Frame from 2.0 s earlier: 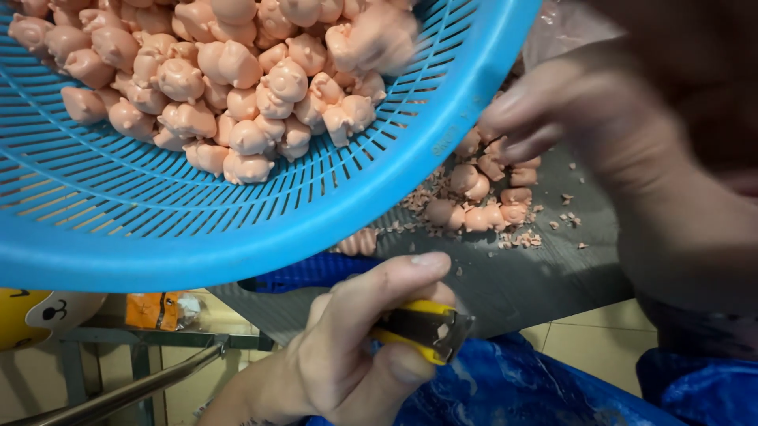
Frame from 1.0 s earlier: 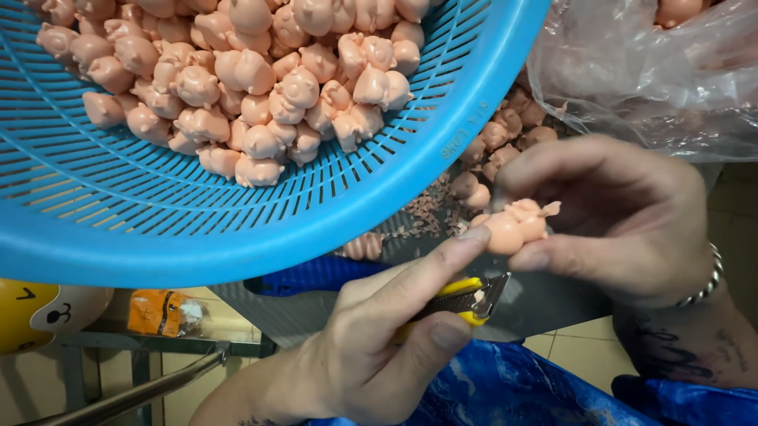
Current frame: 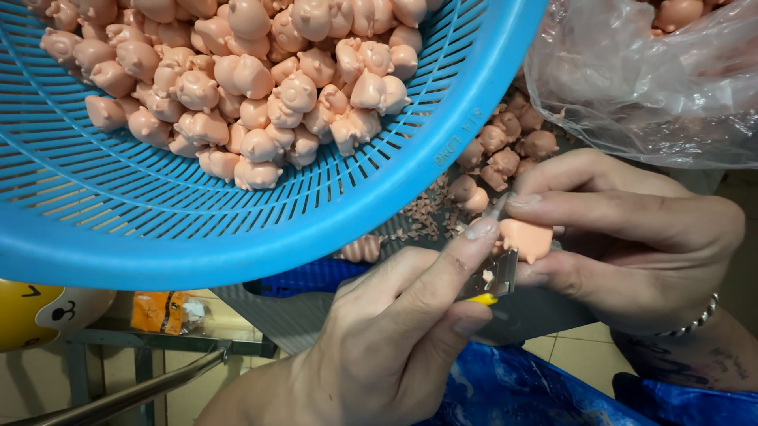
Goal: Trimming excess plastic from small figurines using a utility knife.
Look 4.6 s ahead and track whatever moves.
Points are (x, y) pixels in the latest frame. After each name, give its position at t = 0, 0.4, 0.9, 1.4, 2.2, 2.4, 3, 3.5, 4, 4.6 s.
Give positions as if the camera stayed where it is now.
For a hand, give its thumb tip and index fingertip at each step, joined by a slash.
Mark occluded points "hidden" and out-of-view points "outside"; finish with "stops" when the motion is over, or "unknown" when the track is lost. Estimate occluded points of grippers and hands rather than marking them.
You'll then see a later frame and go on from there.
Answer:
left hand: (479, 310)/(482, 239) (478, 309)/(490, 235) (482, 313)/(499, 253) (482, 317)/(497, 262) (473, 311)/(485, 260) (467, 304)/(473, 239) (484, 321)/(484, 240) stops
right hand: (526, 284)/(528, 210) (525, 281)/(524, 211) (524, 273)/(528, 221) (525, 278)/(530, 223) (541, 276)/(546, 217) (543, 266)/(555, 195) (561, 242)/(535, 217) (544, 287)/(507, 198) (542, 287)/(505, 203) (542, 287)/(506, 208)

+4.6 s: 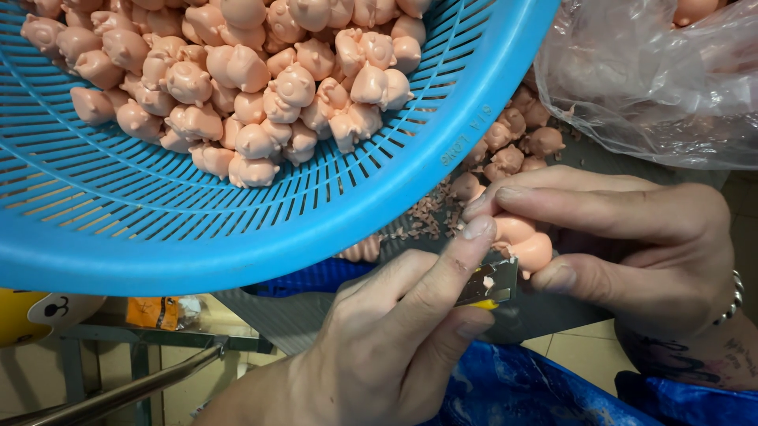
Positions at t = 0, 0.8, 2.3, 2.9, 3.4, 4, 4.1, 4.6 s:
yellow utility knife: (484, 285) (487, 288) (486, 284) (484, 284) (483, 284) (484, 300) (479, 297) (436, 324)
pink plastic pig figurine: (521, 244) (524, 249) (526, 249) (524, 245) (524, 248) (520, 224) (519, 223) (495, 68)
left hand: (483, 314)/(487, 236) (483, 315)/(489, 242) (476, 314)/(492, 245) (475, 315)/(489, 240) (473, 317)/(487, 240) (471, 330)/(500, 240) (471, 327)/(493, 241) (443, 348)/(461, 270)
right hand: (548, 287)/(510, 206) (538, 289)/(510, 217) (540, 284)/(508, 216) (541, 279)/(505, 213) (532, 280)/(505, 218) (549, 253)/(508, 178) (548, 251)/(507, 180) (582, 182)/(561, 112)

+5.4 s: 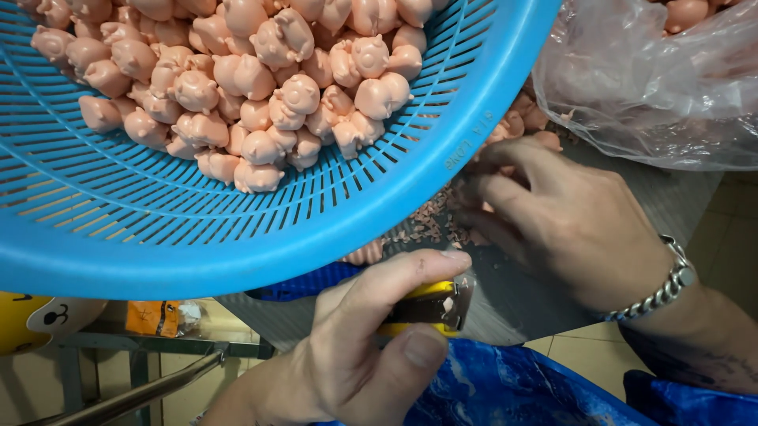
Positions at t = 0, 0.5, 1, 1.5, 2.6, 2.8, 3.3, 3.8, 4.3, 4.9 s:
yellow utility knife: (426, 308) (430, 305) (463, 295) (473, 296) (468, 294) (474, 296) stops
pink plastic pig figurine: (472, 201) (474, 204) (511, 241) (518, 257) (516, 242) (517, 251) stops
left hand: (430, 336)/(446, 261) (436, 335)/(443, 256) (478, 331)/(462, 240) (476, 326)/(481, 252) (469, 321)/(471, 250) (474, 325)/(476, 250) stops
right hand: (478, 219)/(479, 192) (482, 216)/(471, 175) (523, 280)/(515, 213) (526, 292)/(518, 226) (539, 265)/(520, 216) (533, 312)/(508, 213) (532, 303)/(497, 212) (529, 300)/(494, 214) (531, 301)/(491, 222) (532, 294)/(486, 219)

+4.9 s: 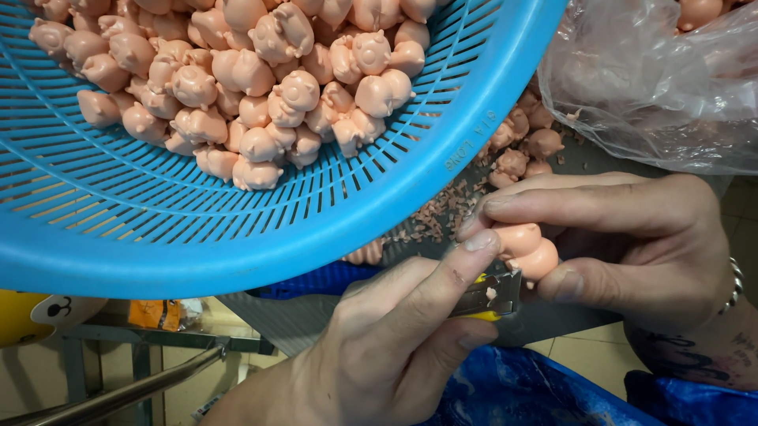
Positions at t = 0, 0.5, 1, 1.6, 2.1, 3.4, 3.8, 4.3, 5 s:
yellow utility knife: (487, 296) (483, 292) (485, 296) (479, 291) (458, 301) (467, 312) (468, 302) (481, 294) (482, 297)
pink plastic pig figurine: (526, 250) (524, 256) (525, 250) (521, 250) (540, 210) (328, 33) stops
pink plastic pig figurine: (487, 234) (487, 234) (487, 234) (487, 234) (487, 234) (516, 266) (516, 246) (531, 248) (520, 258)
left hand: (486, 326)/(488, 245) (480, 320)/(487, 245) (481, 325)/(491, 246) (480, 324)/(485, 244) (471, 326)/(453, 226) (477, 345)/(485, 255) (481, 331)/(479, 245) (480, 327)/(483, 247) (477, 323)/(490, 260)
right hand: (542, 291)/(494, 214) (538, 302)/(500, 229) (543, 286)/(496, 213) (540, 289)/(497, 212) (555, 255)/(510, 185) (541, 310)/(512, 233) (531, 289)/(509, 216) (537, 291)/(520, 221) (535, 292)/(510, 229)

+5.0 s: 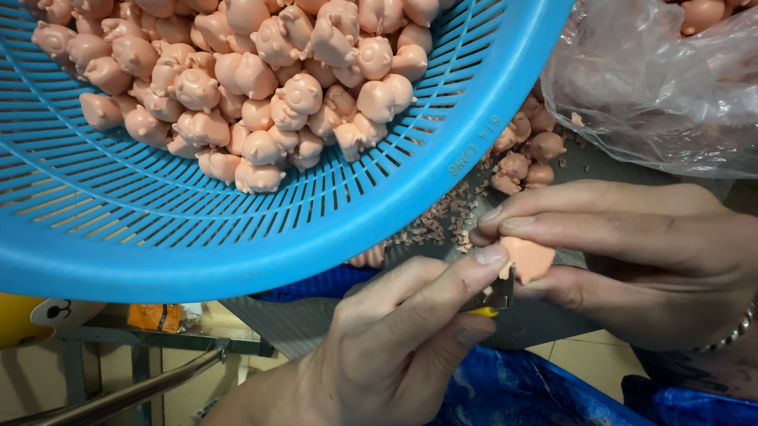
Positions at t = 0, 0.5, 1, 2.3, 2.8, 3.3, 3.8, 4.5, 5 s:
yellow utility knife: (488, 297) (487, 296) (473, 294) (492, 301) stops
pink plastic pig figurine: (526, 258) (523, 252) (535, 282) (531, 251) (530, 256) (532, 260) (533, 262) (529, 253) (527, 254)
left hand: (483, 323)/(496, 260) (481, 318)/(494, 262) (475, 308)/(487, 255) (494, 328)/(499, 251) stops
right hand: (540, 292)/(515, 229) (536, 279)/(525, 226) (541, 327)/(530, 257) (557, 255)/(514, 211) (557, 261)/(515, 221) (559, 270)/(509, 230) (554, 273)/(504, 233) (550, 261)/(504, 223) (548, 263)/(503, 225)

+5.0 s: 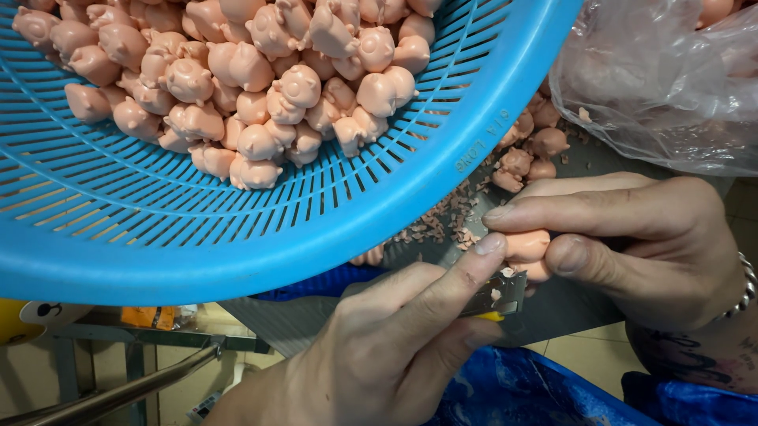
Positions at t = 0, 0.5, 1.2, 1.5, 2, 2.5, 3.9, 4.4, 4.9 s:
yellow utility knife: (493, 298) (494, 296) (489, 298) (499, 311) (492, 324) (490, 323) (482, 290) (477, 288) (467, 289)
pink plastic pig figurine: (527, 253) (528, 254) (530, 240) (523, 239) (525, 233) (523, 225) (530, 234) (537, 231) (527, 232)
left hand: (491, 329)/(497, 251) (488, 326)/(498, 255) (487, 328)/(496, 249) (493, 338)/(521, 268) (496, 358)/(511, 266) (494, 358)/(509, 273) (485, 312)/(505, 261) (477, 309)/(494, 259) (469, 316)/(473, 242)
right hand: (548, 263)/(502, 224) (546, 262)/(502, 226) (556, 247)/(509, 203) (551, 247)/(510, 206) (551, 243)/(512, 198) (547, 232)/(515, 182) (550, 248)/(524, 200) (557, 244)/(529, 200) (549, 265)/(532, 203)

